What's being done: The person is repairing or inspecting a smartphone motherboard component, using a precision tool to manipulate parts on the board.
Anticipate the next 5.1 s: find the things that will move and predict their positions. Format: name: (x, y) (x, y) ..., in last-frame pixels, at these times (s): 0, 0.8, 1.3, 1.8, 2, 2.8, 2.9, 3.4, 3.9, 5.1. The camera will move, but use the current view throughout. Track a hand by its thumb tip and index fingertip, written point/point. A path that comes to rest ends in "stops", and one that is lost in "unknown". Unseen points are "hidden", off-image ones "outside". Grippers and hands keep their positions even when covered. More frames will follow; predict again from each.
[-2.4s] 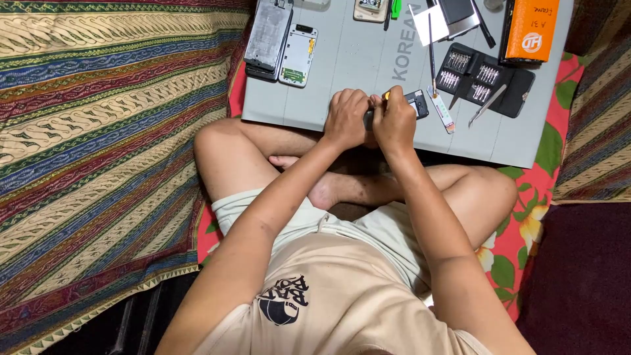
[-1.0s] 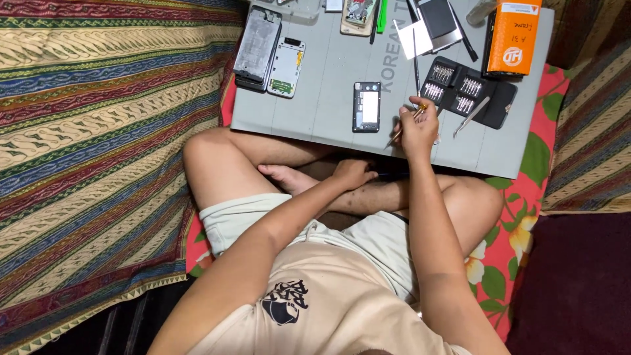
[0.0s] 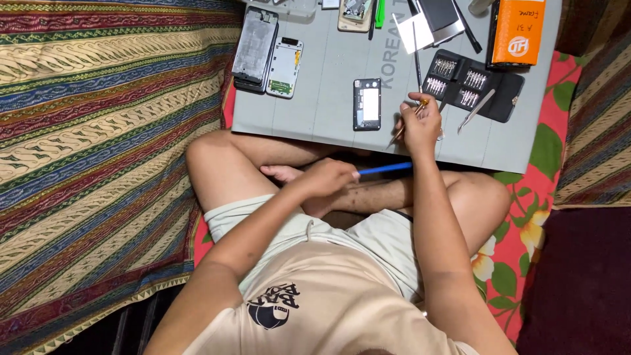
gold precision screwdriver: (408, 121) (408, 117) (408, 108) (409, 109) (408, 109) (368, 62) (367, 62) (395, 100) stops
blue plastic pry stick: (385, 169) (301, 88) stops
left hand: (354, 176)/(357, 180) (319, 117)/(305, 125) (342, 89)/(331, 60) (369, 135)/(359, 96) (368, 132)/(360, 96) (363, 125)/(360, 98) (363, 126)/(360, 98) (367, 127)/(359, 98) (367, 126)/(359, 101) (370, 126)/(363, 102)
right hand: (405, 106)/(411, 96) (404, 108)/(416, 90) (404, 109)/(418, 94) (406, 106)/(415, 105) (404, 107)/(414, 105) (364, 61)/(369, 62) (364, 61)/(370, 62) (394, 94)/(398, 97) stops

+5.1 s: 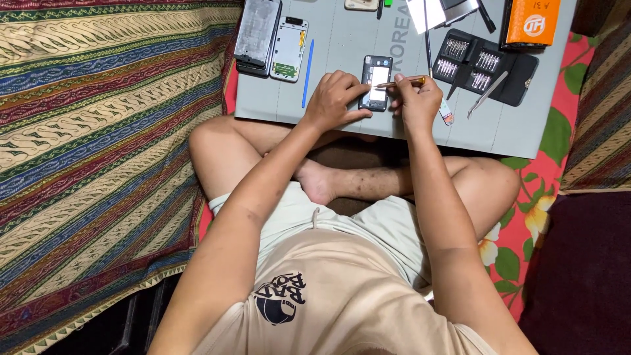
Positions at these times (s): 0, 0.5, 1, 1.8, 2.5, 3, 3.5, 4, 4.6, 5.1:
gold precision screwdriver: (399, 84) (400, 83) (405, 59) (379, 29) (398, 50) (395, 73) (389, 71) (388, 72) (385, 77) (381, 80)
left hand: (375, 113)/(369, 88) (374, 110)/(368, 90) (374, 111)/(368, 91) (369, 109)/(367, 88) (370, 110)/(362, 86) (374, 114)/(363, 65) (373, 113)/(370, 61) stops
right hand: (401, 75)/(404, 82) (401, 75)/(404, 81) (402, 54)/(406, 56) (378, 24)/(381, 26) (397, 42)/(399, 48) (395, 68)/(399, 70) (388, 66)/(392, 70) (386, 69)/(391, 71) (382, 73)/(384, 72) (378, 80)/(384, 75)

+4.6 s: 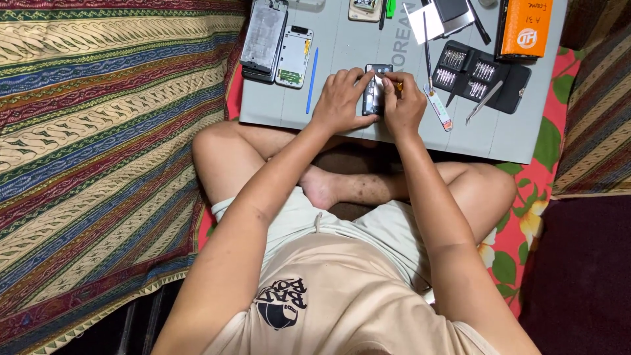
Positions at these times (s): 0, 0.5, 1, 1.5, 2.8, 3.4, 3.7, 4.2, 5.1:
gold precision screwdriver: (388, 82) (385, 85) (395, 82) (395, 80) (395, 79) (394, 79) (392, 79) (386, 66) (382, 61)
right hand: (385, 78)/(388, 77) (381, 85)/(387, 80) (395, 83)/(397, 79) (394, 78)/(397, 77) (397, 77)/(399, 77) (395, 75)/(396, 76) (392, 78)/(394, 77) (385, 59)/(394, 60) (384, 49)/(395, 47)

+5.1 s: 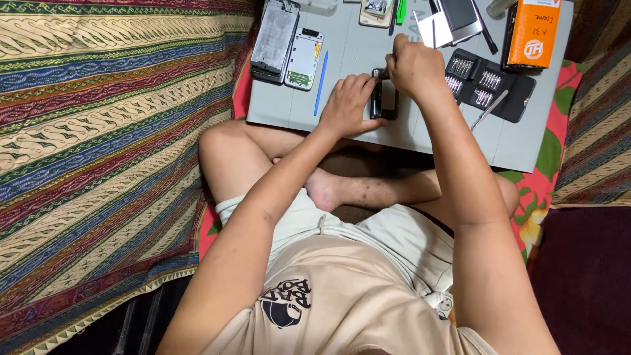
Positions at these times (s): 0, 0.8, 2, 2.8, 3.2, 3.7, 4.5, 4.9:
gold precision screwdriver: (389, 66) (388, 66) (390, 65) (396, 67) (396, 65) (390, 71) (382, 52) (399, 54)
right hand: (392, 54)/(402, 53) (392, 56)/(401, 51) (389, 65)/(400, 53) (384, 55)/(410, 70) (388, 65)/(404, 55) (388, 61)/(405, 70) (379, 49)/(384, 53) (399, 48)/(401, 59)

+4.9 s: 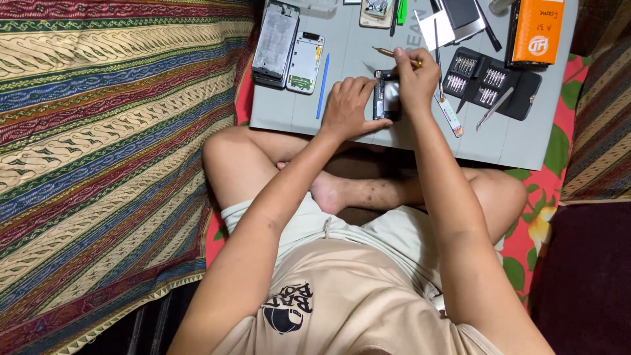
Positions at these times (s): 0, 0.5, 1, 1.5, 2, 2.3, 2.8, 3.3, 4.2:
gold precision screwdriver: (398, 57) (403, 87) (400, 92) (398, 93) stops
left hand: (392, 121)/(372, 78) (379, 101)/(373, 72) (379, 102)/(375, 78) (371, 93)/(374, 83) (370, 93)/(370, 88) (369, 92)/(368, 88) (370, 94)/(369, 90) (370, 94)/(368, 92) (374, 99)/(371, 98)
right hand: (398, 51)/(400, 62) (407, 77)/(404, 92) (404, 81)/(402, 95) (402, 83)/(400, 97) (400, 85)/(399, 98) (398, 86)/(399, 98) (399, 86)/(400, 97) (401, 87)/(402, 97) (396, 91)/(399, 96)

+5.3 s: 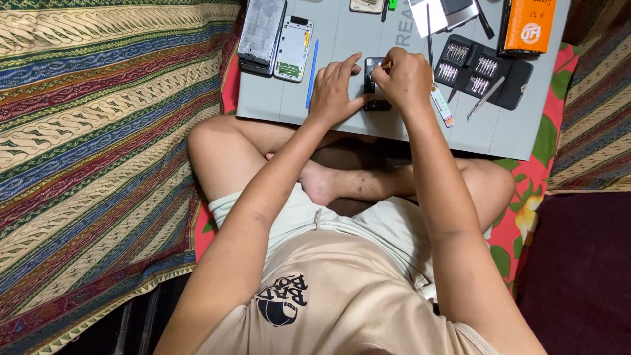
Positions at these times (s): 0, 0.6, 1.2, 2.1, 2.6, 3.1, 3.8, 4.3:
left hand: (364, 97)/(358, 53) (371, 97)/(359, 54) (373, 97)/(360, 54) (371, 97)/(361, 56) (372, 98)/(360, 59) (370, 97)/(363, 61) (372, 97)/(361, 65) (373, 97)/(363, 76)
right hand: (383, 66)/(388, 66) (369, 60)/(384, 59) (366, 58)/(386, 58) (374, 67)/(381, 63) (375, 74)/(376, 58) (367, 63)/(390, 66) (368, 67)/(374, 63) (376, 76)/(376, 66)

